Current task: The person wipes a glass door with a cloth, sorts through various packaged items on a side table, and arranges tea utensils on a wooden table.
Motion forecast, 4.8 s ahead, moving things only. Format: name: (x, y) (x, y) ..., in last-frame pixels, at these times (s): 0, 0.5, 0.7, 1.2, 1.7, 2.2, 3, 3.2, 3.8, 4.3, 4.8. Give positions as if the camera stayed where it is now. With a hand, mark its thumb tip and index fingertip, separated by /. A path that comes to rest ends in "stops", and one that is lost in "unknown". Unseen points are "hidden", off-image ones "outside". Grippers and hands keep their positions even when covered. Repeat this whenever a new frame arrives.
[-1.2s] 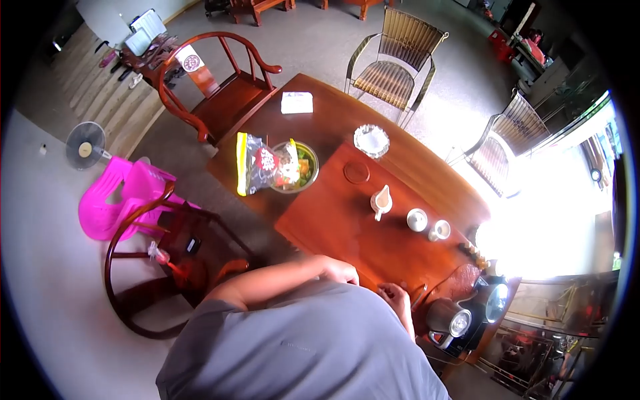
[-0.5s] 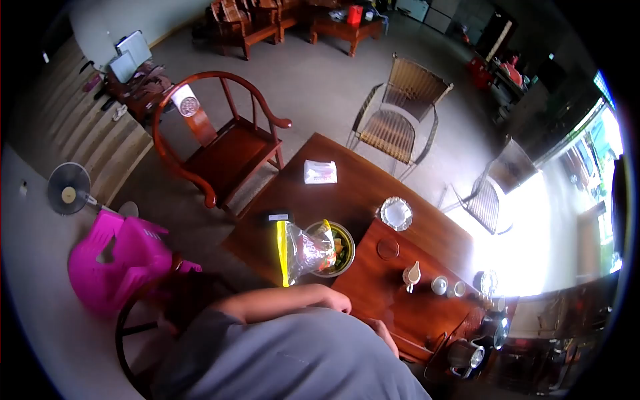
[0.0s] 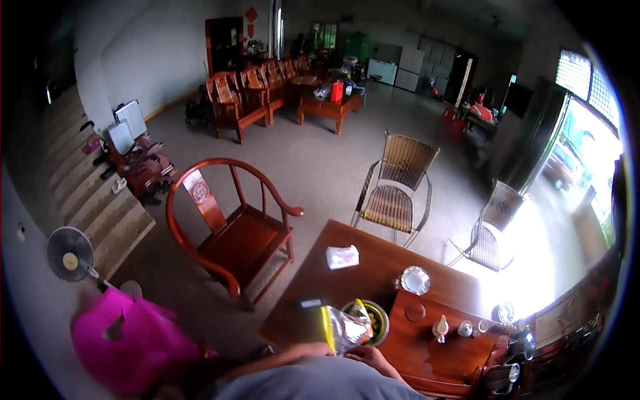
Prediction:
left hand: (330, 364)/(331, 363) (259, 335)/(263, 339) (252, 329)/(256, 330) (195, 278)/(199, 282) (174, 273)/(179, 279) (132, 215)/(137, 222) unknown

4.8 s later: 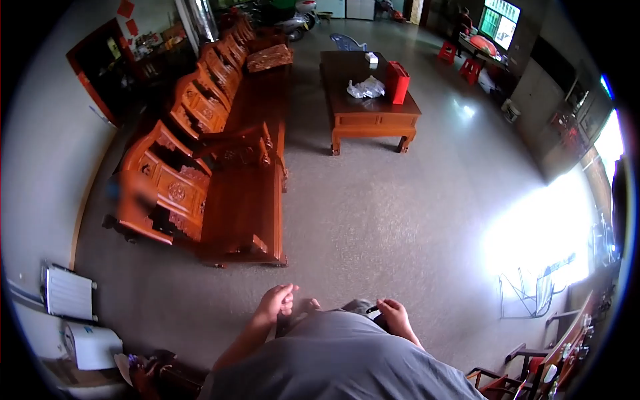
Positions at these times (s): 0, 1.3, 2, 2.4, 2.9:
small black lighter: (373, 309) (399, 151) hidden hidden hidden
left hand: (288, 287)/(295, 291) (263, 202)/(262, 212) (293, 155)/(292, 162) (311, 131)/(309, 136) (280, 120)/(279, 125)
right hand: (379, 300)/(377, 304) (403, 147)/(401, 149) (372, 113)/(366, 115) (366, 97)/(363, 101) (346, 92)/(347, 99)

